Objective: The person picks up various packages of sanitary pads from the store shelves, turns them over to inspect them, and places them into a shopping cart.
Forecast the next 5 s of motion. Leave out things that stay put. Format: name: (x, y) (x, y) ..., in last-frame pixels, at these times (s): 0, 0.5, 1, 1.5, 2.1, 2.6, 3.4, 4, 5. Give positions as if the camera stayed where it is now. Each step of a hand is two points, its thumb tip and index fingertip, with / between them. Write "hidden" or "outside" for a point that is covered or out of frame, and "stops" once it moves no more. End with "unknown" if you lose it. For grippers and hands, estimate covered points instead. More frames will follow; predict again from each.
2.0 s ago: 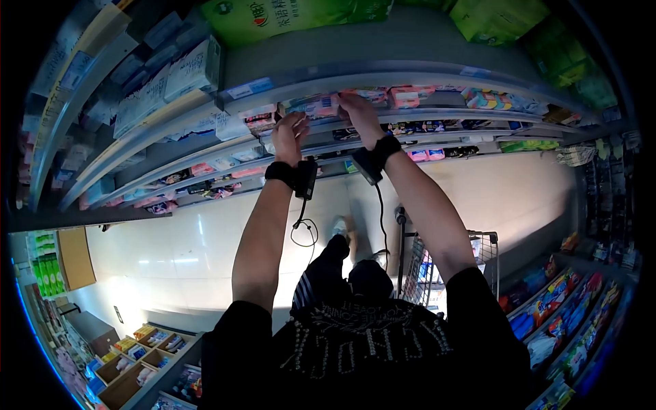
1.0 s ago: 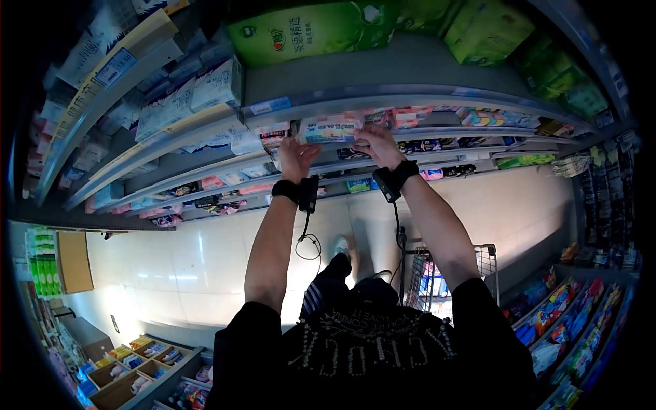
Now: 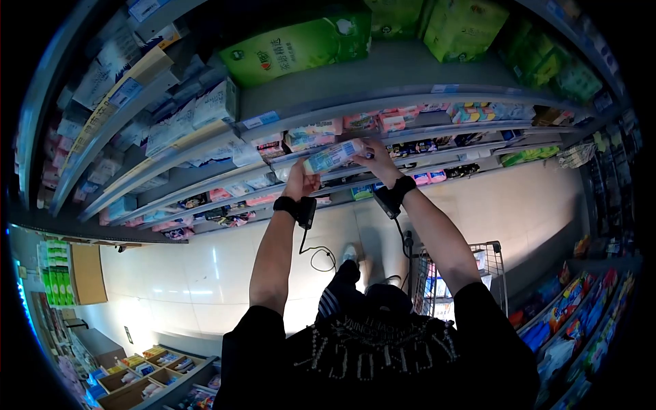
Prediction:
white pastel sanitary pad pack: (334, 157) (440, 223) (487, 309) (484, 312) (448, 287) (444, 288) hidden hidden (438, 299)
white pastel sanitary pad pack: (313, 134) (313, 134) (313, 134) (313, 134) (313, 134) (313, 134) (313, 134) (315, 132) (495, 270)
left hand: (306, 155)/(320, 162) (430, 205)/(430, 205) (500, 288)/(495, 291) (492, 295)/(487, 296) (452, 289)/(445, 282) (447, 289)/(444, 285) (324, 163)/(322, 158) (294, 141)/(292, 137) (495, 264)/(497, 257)
right hand: (357, 157)/(356, 135) (456, 233)/(454, 231) (494, 329)/(492, 318) (495, 327)/(494, 321) (456, 289)/(461, 285) (456, 294)/(461, 289) (391, 185)/(392, 178) (333, 124)/(334, 120) (516, 288)/(502, 291)

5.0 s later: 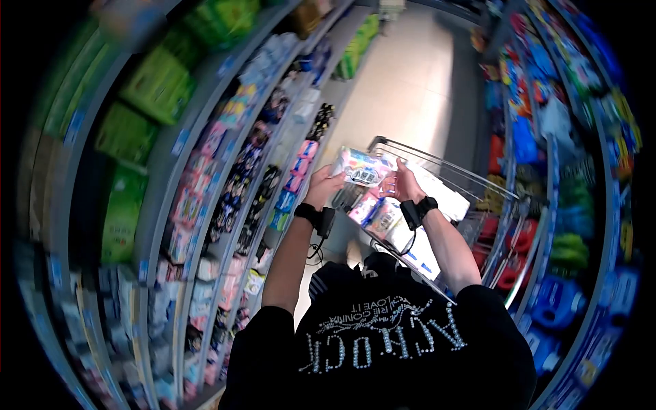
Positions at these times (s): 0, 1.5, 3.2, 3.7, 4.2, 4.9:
white pastel sanitary pad pack: (364, 169) (401, 199) (364, 207) stops
pink and blue pad pack with yellow lettering: (187, 208) (187, 208) (187, 208) (187, 208) (187, 209) (216, 208)
wire shopping cart: (436, 217) (436, 217) (428, 209) (421, 183) stops
left hand: (343, 172)/(343, 165) (391, 197)/(376, 184) (342, 218)/(342, 217) (247, 236)/(250, 231) (178, 220)/(174, 219) (200, 220)/(204, 217)
right hand: (396, 157)/(386, 175) (418, 196)/(415, 196) (393, 209)/(389, 208) (309, 202)/(308, 202) (184, 197)/(181, 193) (220, 191)/(222, 191)

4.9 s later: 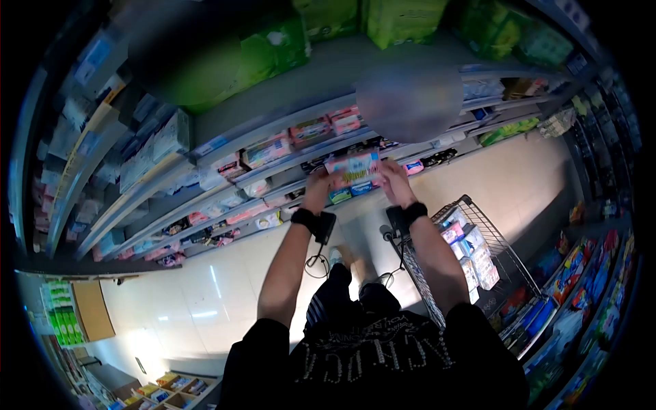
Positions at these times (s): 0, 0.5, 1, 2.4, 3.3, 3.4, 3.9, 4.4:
pink and blue pad pack with yellow lettering: (354, 167) (457, 243) (468, 266) (441, 265) hidden hidden hidden hidden
left hand: (342, 170)/(342, 167) (459, 235)/(458, 235) (473, 259)/(471, 258) (453, 253)/(457, 249) (363, 197)/(358, 188) (341, 192)/(336, 182) (286, 163)/(289, 156) (305, 141)/(298, 130)
right hand: (380, 162)/(378, 162) (485, 257)/(484, 247) (494, 285)/(494, 277) (463, 269)/(469, 264) (443, 229)/(442, 225) (428, 212)/(426, 210) (339, 167)/(336, 161) (318, 129)/(318, 119)

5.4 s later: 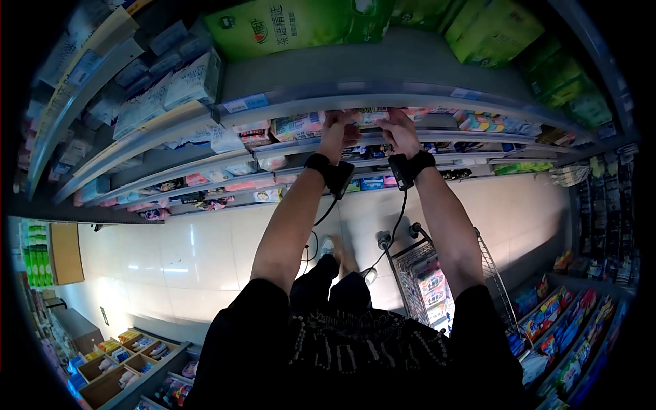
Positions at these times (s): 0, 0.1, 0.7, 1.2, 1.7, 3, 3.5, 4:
pink and blue pad pack with yellow lettering: (363, 117) (362, 118) (374, 135) (440, 211) (480, 288) (452, 303) (455, 287) (463, 263)
left hand: (353, 114)/(349, 111) (347, 111)/(345, 112) (355, 130)/(356, 131) (434, 196)/(428, 189) (483, 268)/(479, 269) (450, 295)/(449, 291) (447, 284)/(446, 278) (453, 263)/(450, 262)
right hand: (380, 118)/(381, 105) (381, 119)/(382, 108) (388, 135)/(394, 129) (462, 215)/(460, 208) (491, 300)/(488, 291) (460, 308)/(458, 304) (466, 289)/(463, 285) (471, 260)/(473, 255)

